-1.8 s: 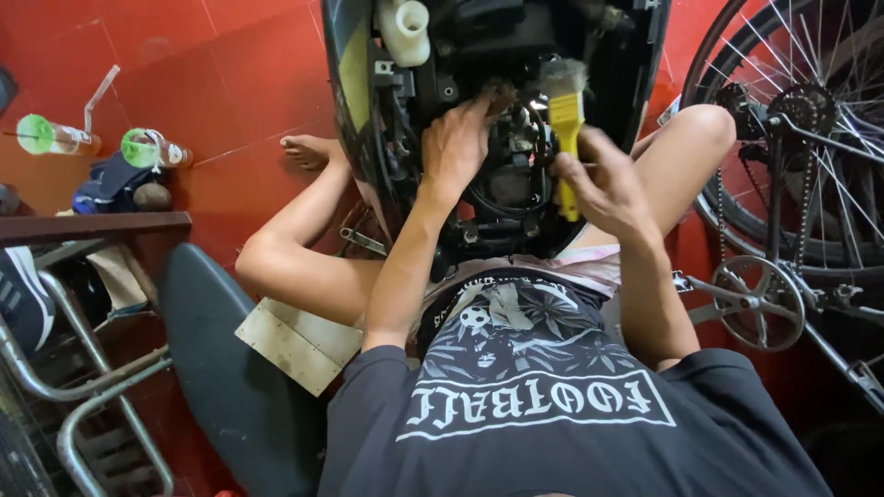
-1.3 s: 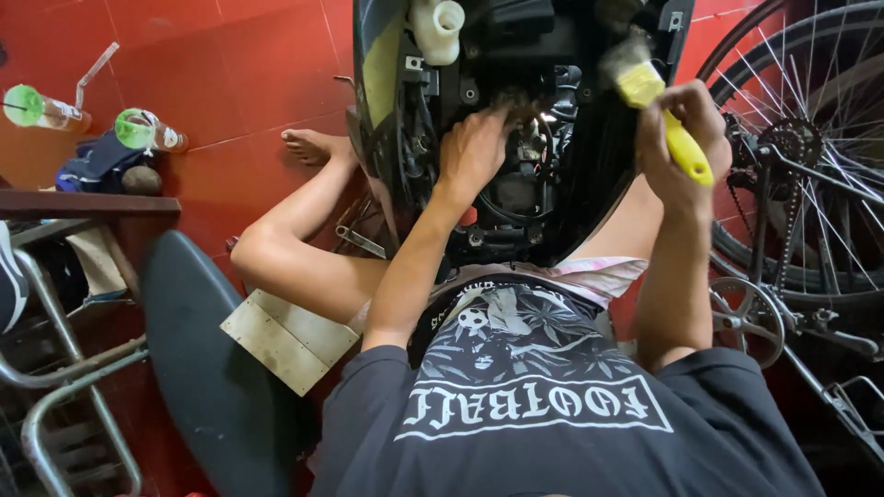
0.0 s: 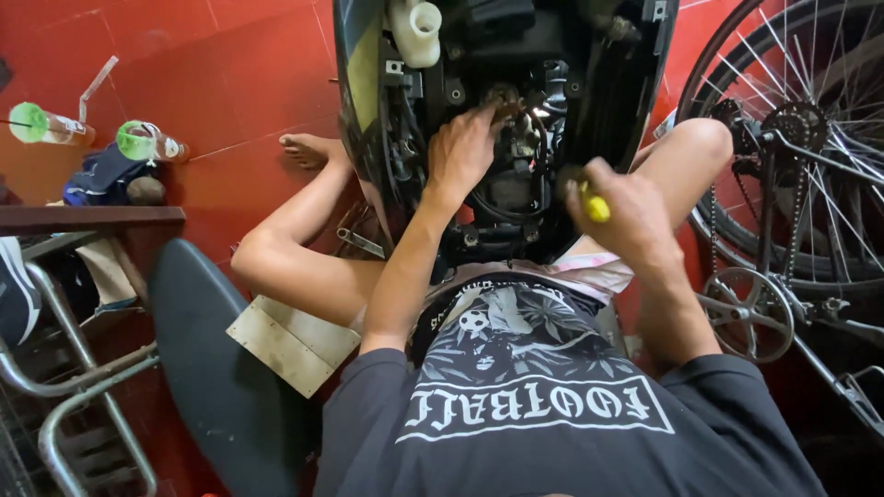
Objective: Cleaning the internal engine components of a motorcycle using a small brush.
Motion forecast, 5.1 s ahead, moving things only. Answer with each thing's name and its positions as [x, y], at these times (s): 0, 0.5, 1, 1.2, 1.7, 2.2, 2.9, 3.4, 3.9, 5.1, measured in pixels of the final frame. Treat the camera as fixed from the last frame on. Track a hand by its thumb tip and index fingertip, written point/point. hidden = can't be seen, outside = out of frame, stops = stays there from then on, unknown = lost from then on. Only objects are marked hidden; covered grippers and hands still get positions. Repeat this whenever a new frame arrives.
yellow-handled brush: [588, 197] [597, 128] [606, 92] [562, 104] [571, 97] [574, 105] [576, 116] [578, 121] [590, 113] [580, 115]
left hand: [498, 124]/[500, 108] [493, 122]/[497, 106] [491, 121]/[497, 90] [484, 115]/[479, 109] [485, 116]/[479, 112] stops
right hand: [567, 193]/[586, 181] [596, 116]/[597, 105] [604, 77]/[610, 68] [557, 91]/[566, 86] [572, 75]/[573, 76] [575, 85]/[576, 83] [568, 104]/[573, 90] [569, 107]/[575, 91] [592, 97]/[591, 86] [581, 101]/[580, 89]

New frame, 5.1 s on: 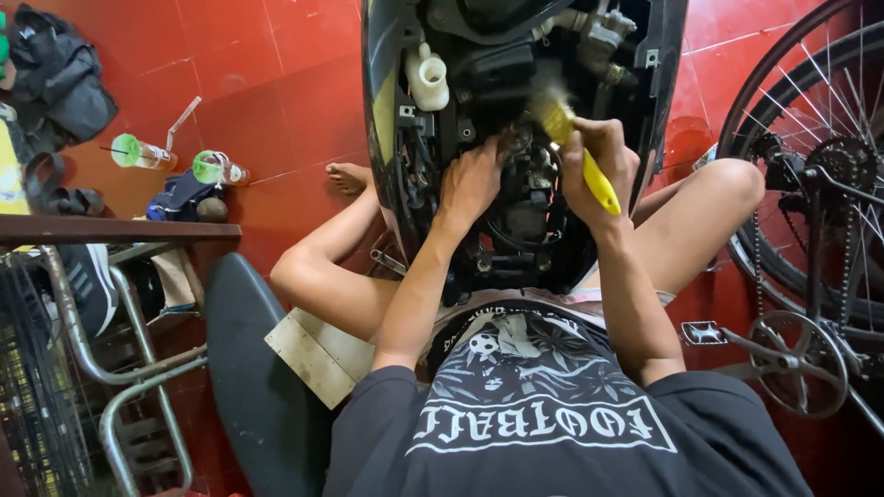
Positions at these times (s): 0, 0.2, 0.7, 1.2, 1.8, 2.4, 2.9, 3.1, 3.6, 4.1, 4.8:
yellow-handled brush: [576, 149] [582, 142] [592, 144] [541, 123] [494, 150] [494, 145] [478, 180] [489, 142] [505, 143] [523, 164] [497, 215]
left hand: [501, 156]/[499, 148] [502, 156]/[499, 148] [500, 157]/[501, 145] [500, 176]/[511, 150] [510, 186]/[514, 192] [509, 188]/[516, 194] [523, 191]/[521, 202] [513, 206]/[527, 181] [509, 191]/[513, 153] [518, 194]/[519, 173] [523, 202]/[517, 197]
right hand: [577, 137]/[575, 126] [588, 125]/[585, 117] [592, 122]/[594, 118] [530, 94]/[536, 103] [483, 132]/[479, 131] [480, 131]/[475, 126] [465, 172]/[471, 177] [470, 123]/[477, 126] [489, 127]/[495, 137] [508, 149]/[513, 153] [481, 214]/[479, 209]

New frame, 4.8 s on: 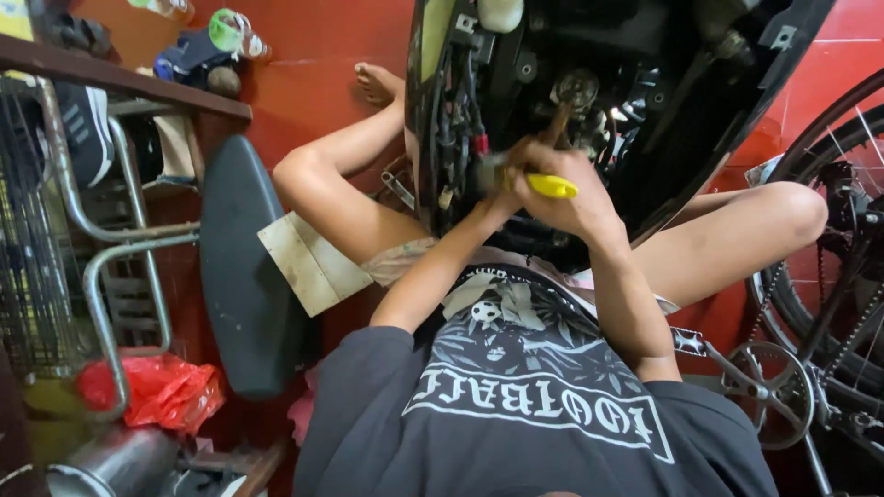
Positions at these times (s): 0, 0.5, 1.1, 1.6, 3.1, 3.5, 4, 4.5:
yellow-handled brush: [528, 181] [525, 174] [552, 142] [549, 140] [583, 117] [588, 127] [596, 130] [564, 114]
left hand: [556, 167]/[552, 159] [492, 185]/[487, 182] [555, 155]/[548, 159] [562, 154]/[557, 144] [564, 153]/[560, 141] [563, 160]/[563, 145] [536, 166]/[569, 126] [540, 191]/[548, 152]
right hand: [511, 175]/[510, 168] [506, 178]/[515, 162] [540, 131]/[541, 113] [531, 125]/[542, 116] [568, 108]/[581, 88] [574, 115]/[577, 103] [591, 119]/[589, 109] [551, 101]/[567, 89]

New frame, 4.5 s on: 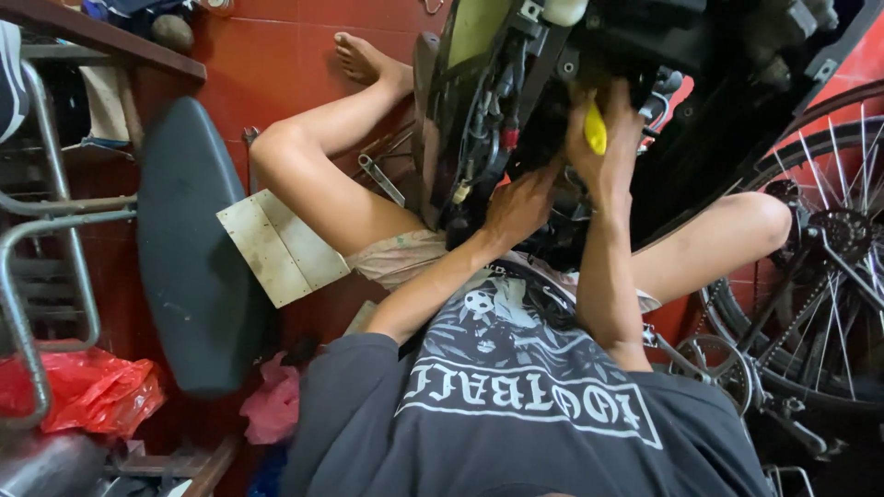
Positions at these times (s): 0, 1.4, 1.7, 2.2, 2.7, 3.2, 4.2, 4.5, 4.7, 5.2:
yellow-handled brush: [594, 119] [621, 196] [609, 195] [598, 180] [599, 180] [595, 172] [599, 184] [600, 190] stops
left hand: [547, 192]/[563, 153] [586, 128]/[567, 90] [575, 118]/[570, 93] [572, 118]/[567, 84] [574, 111]/[577, 78] [569, 120]/[572, 86] [591, 100]/[598, 67] [574, 120]/[583, 87] [572, 122]/[582, 92] [565, 127]/[564, 93]
right hand: [583, 104]/[600, 93] [624, 166]/[619, 156] [605, 167]/[598, 156] [592, 151]/[588, 148] [590, 150]/[588, 141] [579, 139]/[580, 129] [588, 150]/[587, 138] [588, 156]/[588, 144] stops

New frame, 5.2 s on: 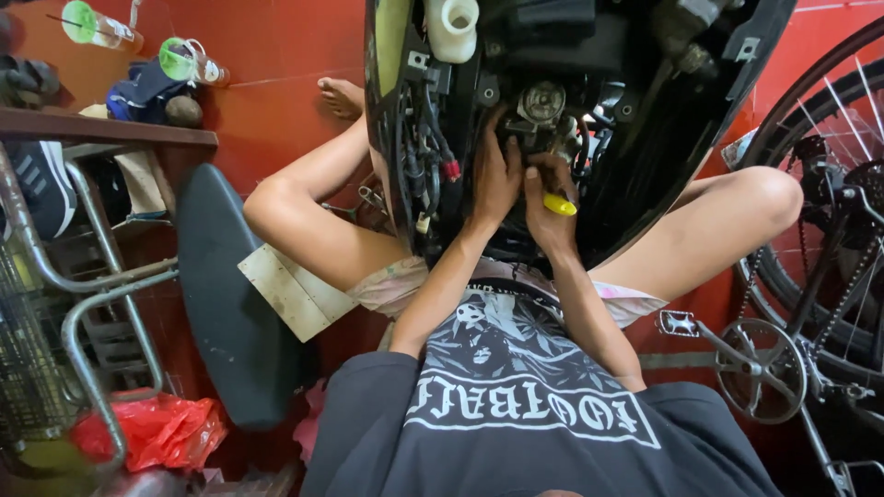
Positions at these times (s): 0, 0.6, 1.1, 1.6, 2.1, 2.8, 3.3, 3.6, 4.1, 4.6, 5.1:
yellow-handled brush: [551, 199] [548, 201] [550, 200] [550, 203] [564, 211] [560, 197] [563, 202] [564, 202] [559, 184] [564, 182] [566, 184]
left hand: [514, 140]/[503, 107] [507, 145]/[507, 106] [519, 151]/[519, 110] [511, 144]/[512, 104] [510, 141]/[508, 113] [509, 138]/[512, 102] [516, 136]/[503, 108] [520, 149]/[500, 116] [521, 157]/[501, 124] [517, 128]/[515, 110] [510, 130]/[506, 141]
right hand: [535, 169]/[533, 157] [533, 168]/[529, 157] [529, 170]/[526, 162] [530, 171]/[525, 165] [558, 177]/[556, 163] [550, 165]/[544, 156] [554, 170]/[546, 162] [556, 170]/[552, 155] [548, 159]/[540, 155] [556, 157]/[546, 155] [556, 159]/[546, 156]

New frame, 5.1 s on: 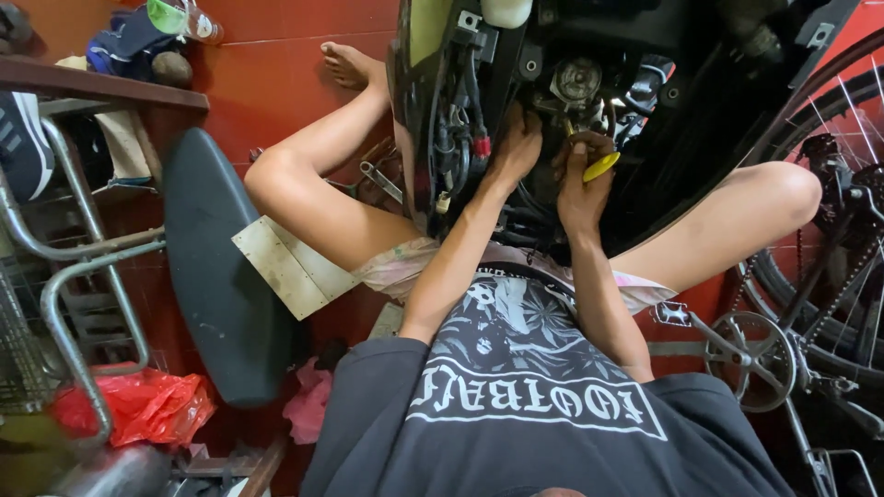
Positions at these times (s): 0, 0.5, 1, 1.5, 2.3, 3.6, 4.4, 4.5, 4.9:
left hand: [531, 111]/[525, 122] [526, 129]/[516, 102] [529, 114]/[525, 105] [527, 117]/[525, 105] [532, 114]/[522, 108] [533, 113]/[530, 113] [523, 121]/[519, 104] [524, 127]/[520, 109] [528, 117]/[526, 114]

